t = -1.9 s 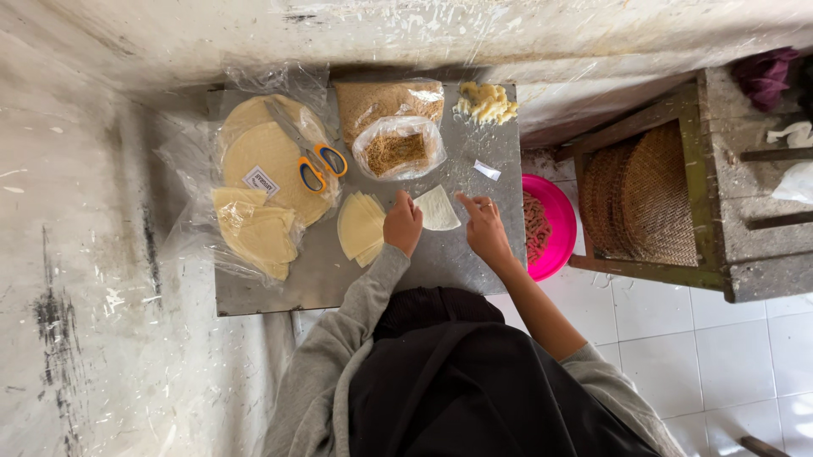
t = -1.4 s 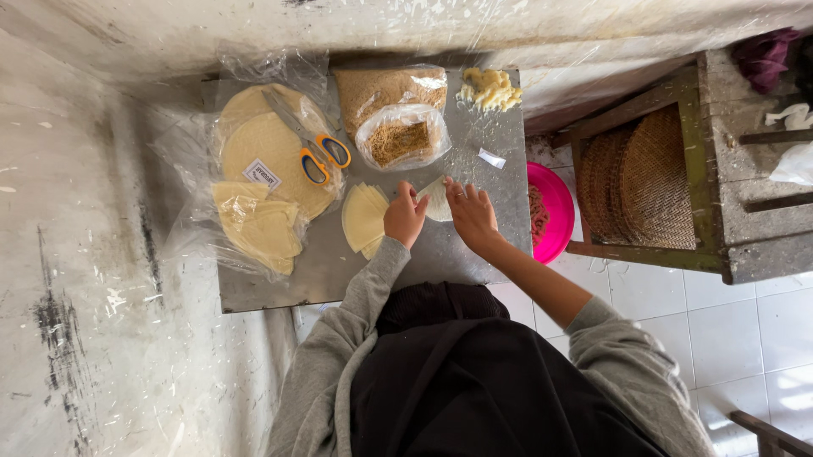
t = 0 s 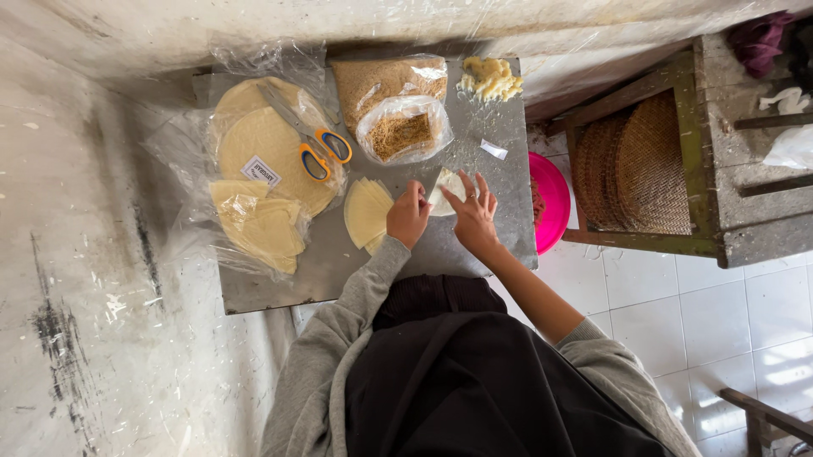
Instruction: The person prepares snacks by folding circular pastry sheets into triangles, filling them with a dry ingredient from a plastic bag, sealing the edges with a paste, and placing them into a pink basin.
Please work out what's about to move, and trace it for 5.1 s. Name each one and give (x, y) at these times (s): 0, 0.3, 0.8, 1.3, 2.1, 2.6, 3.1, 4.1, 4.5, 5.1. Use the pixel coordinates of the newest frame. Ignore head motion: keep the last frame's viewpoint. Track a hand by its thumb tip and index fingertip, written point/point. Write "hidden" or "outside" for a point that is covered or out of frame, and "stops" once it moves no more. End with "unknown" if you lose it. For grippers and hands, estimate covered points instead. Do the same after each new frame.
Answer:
small white folded paper scoop: (493, 150) (493, 150) (493, 150) (493, 150) (493, 150) (495, 155) (425, 138) (442, 164) (454, 198) (479, 150)
left hand: (433, 204)/(421, 191) (427, 205)/(415, 193) (428, 205)/(415, 191) (430, 205)/(419, 190) (430, 204)/(418, 189) (429, 207)/(420, 191) (438, 209)/(428, 190) (434, 207)/(425, 189) (434, 208)/(426, 191) (446, 215)/(436, 197)
right hand: (472, 220)/(443, 192) (474, 201)/(445, 172) (473, 200)/(441, 173) (474, 206)/(447, 173) (477, 210)/(440, 194) (514, 164)/(518, 154) (442, 142)/(442, 137) (452, 168)/(451, 162) (469, 194)/(463, 191) (490, 171)/(491, 159)

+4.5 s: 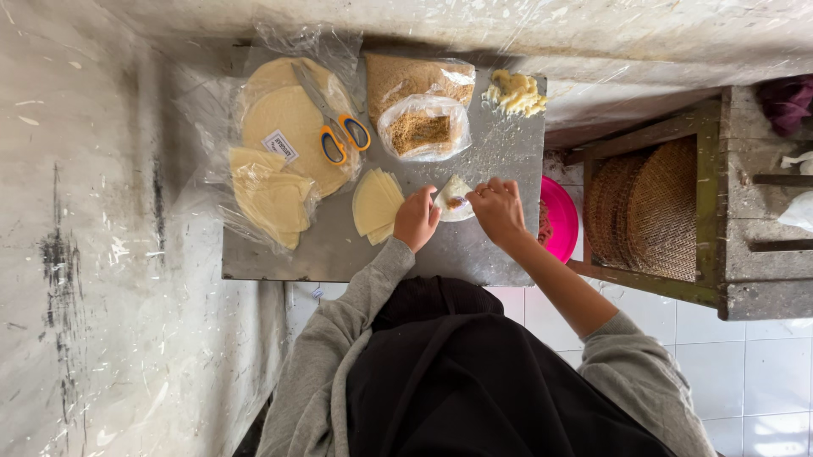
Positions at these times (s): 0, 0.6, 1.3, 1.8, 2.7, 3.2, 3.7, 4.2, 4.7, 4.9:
pale wedge-shaped pastry sheet: (453, 201) (462, 202) (458, 196) (454, 197) (455, 194) (453, 190) (453, 192) (457, 190) (457, 181) (454, 181)
small white folded paper scoop: (460, 201) (494, 156) (491, 150) stops
left hand: (438, 208)/(433, 190) (450, 216)/(443, 197) (451, 220)/(452, 213) (448, 215)/(449, 211) (450, 203)/(448, 200) (450, 196)/(444, 195) (449, 197)/(445, 195) (444, 196)/(448, 192) (444, 188)/(449, 161) (409, 205)/(411, 179)
right hand: (476, 198)/(470, 195) (499, 178)/(501, 167) (464, 199)/(474, 182) (466, 216)/(462, 184) (460, 201)/(460, 193) (456, 198)/(461, 192) (461, 200)/(460, 192) (475, 209)/(462, 189) (472, 190)/(468, 158) (461, 191)/(459, 162)

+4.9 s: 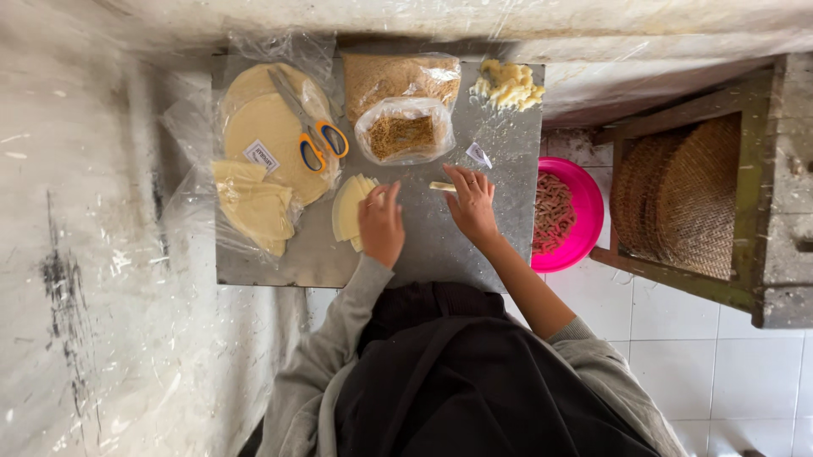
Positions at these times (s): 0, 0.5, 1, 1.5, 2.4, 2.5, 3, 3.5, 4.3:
pale wedge-shaped pastry sheet: hidden (348, 208) (351, 208) (371, 203) (411, 192) (420, 187) (438, 193) stops
left hand: (397, 211)/(397, 186) (363, 233)/(353, 228) (365, 234)/(361, 235) (413, 211)/(400, 204) (384, 180)/(378, 179) (407, 184)/(398, 181) (424, 195)/(412, 184) stops
right hand: (451, 196)/(448, 168) (545, 184)/(554, 182) (536, 167)/(533, 147) (507, 132)/(486, 105) (437, 212)/(470, 157) (442, 198)/(475, 151) (464, 182)/(454, 165) (474, 210)/(460, 172) (459, 201)/(451, 164)

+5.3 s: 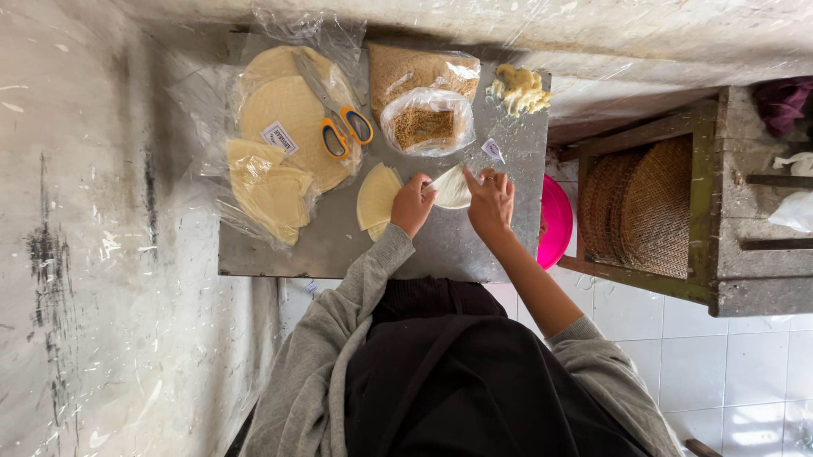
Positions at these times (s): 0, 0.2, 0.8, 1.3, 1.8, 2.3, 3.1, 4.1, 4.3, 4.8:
small white folded paper scoop: (493, 151) (493, 151) (493, 151) (493, 151) (493, 151) (456, 129) (432, 127) (478, 189) (501, 163) (505, 163)
left hand: (437, 192)/(427, 183) (437, 192)/(427, 183) (438, 193)/(430, 184) (435, 194)/(427, 186) (437, 195)/(430, 188) (438, 195)/(431, 189) (440, 196)/(432, 188) (429, 195)/(424, 179) (436, 202)/(433, 181) (450, 206)/(454, 197)
right hand: (484, 197)/(467, 171) (488, 191)/(469, 171) (483, 201)/(457, 186) (483, 227)/(456, 203) (507, 178)/(513, 162) (460, 137)/(460, 134) (437, 134)/(442, 129) (489, 195)/(487, 189) (488, 192)/(516, 155) (477, 195)/(487, 187)

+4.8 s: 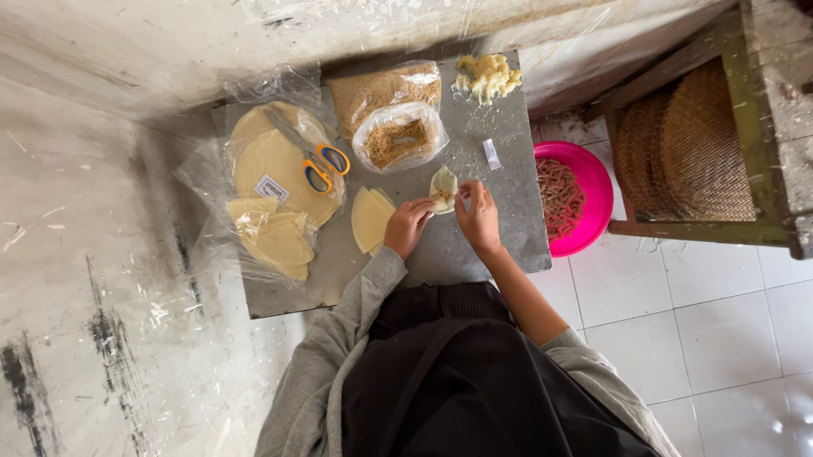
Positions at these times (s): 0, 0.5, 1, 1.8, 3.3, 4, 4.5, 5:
pale wedge-shaped pastry sheet: (443, 192) (439, 183) (434, 183) (439, 181) (429, 174) (428, 172) (540, 179) hidden
pale wedge-shaped pastry sheet: hidden hidden hidden hidden hidden (359, 225) (361, 223) (456, 205)
left hand: (431, 213)/(432, 204) (430, 186)/(425, 184) (426, 196)/(425, 191) (433, 186)/(429, 186) (404, 196)/(389, 183) (371, 249)/(367, 246) (380, 244)/(375, 244) (447, 218)/(435, 209)
right hand: (457, 197)/(464, 187) (441, 193)/(450, 179) (443, 200)/(443, 190) (445, 189)/(446, 183) (451, 188)/(436, 164) (439, 179)/(432, 167) (547, 183)/(545, 180) (494, 137)/(481, 117)

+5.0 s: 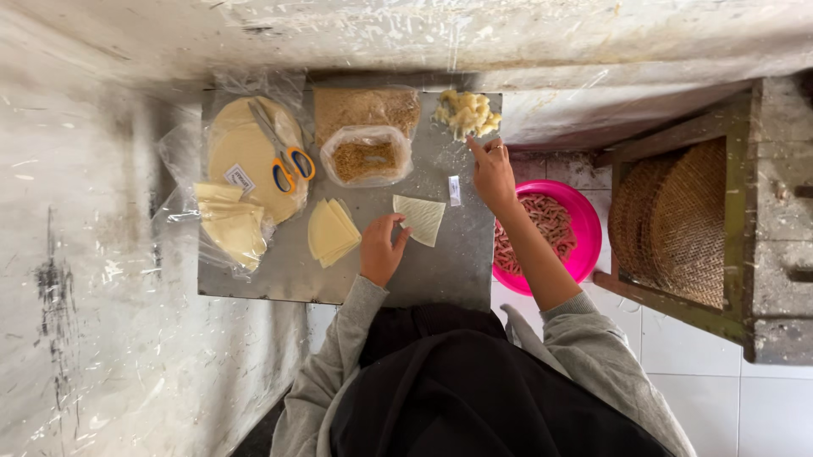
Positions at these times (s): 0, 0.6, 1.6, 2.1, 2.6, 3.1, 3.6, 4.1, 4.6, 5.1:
pale wedge-shaped pastry sheet: (420, 218) (412, 204) (411, 202) (412, 204) (414, 203) (418, 202) (409, 205) (419, 203) (426, 203) (413, 210)
small white folded paper scoop: (455, 190) (455, 190) (455, 190) (455, 190) (455, 190) (455, 190) (455, 190) (455, 190) (445, 175) (386, 144)
left hand: (409, 229)/(399, 218) (393, 206)/(383, 208) (395, 208)/(391, 210) (399, 206)/(398, 210) (398, 208)/(397, 212) (397, 208)/(396, 212) (391, 208)/(391, 211) (394, 207)/(393, 210) (403, 212)/(398, 214) (406, 210)/(400, 209)
right hand: (478, 160)/(469, 137) (470, 164)/(458, 158) (446, 208)/(429, 180) (442, 214)/(421, 180) (445, 216)/(429, 180) (454, 203)/(435, 180) (440, 207)/(421, 177) (457, 232)/(428, 217) (449, 182)/(454, 177) (394, 152)/(395, 148)

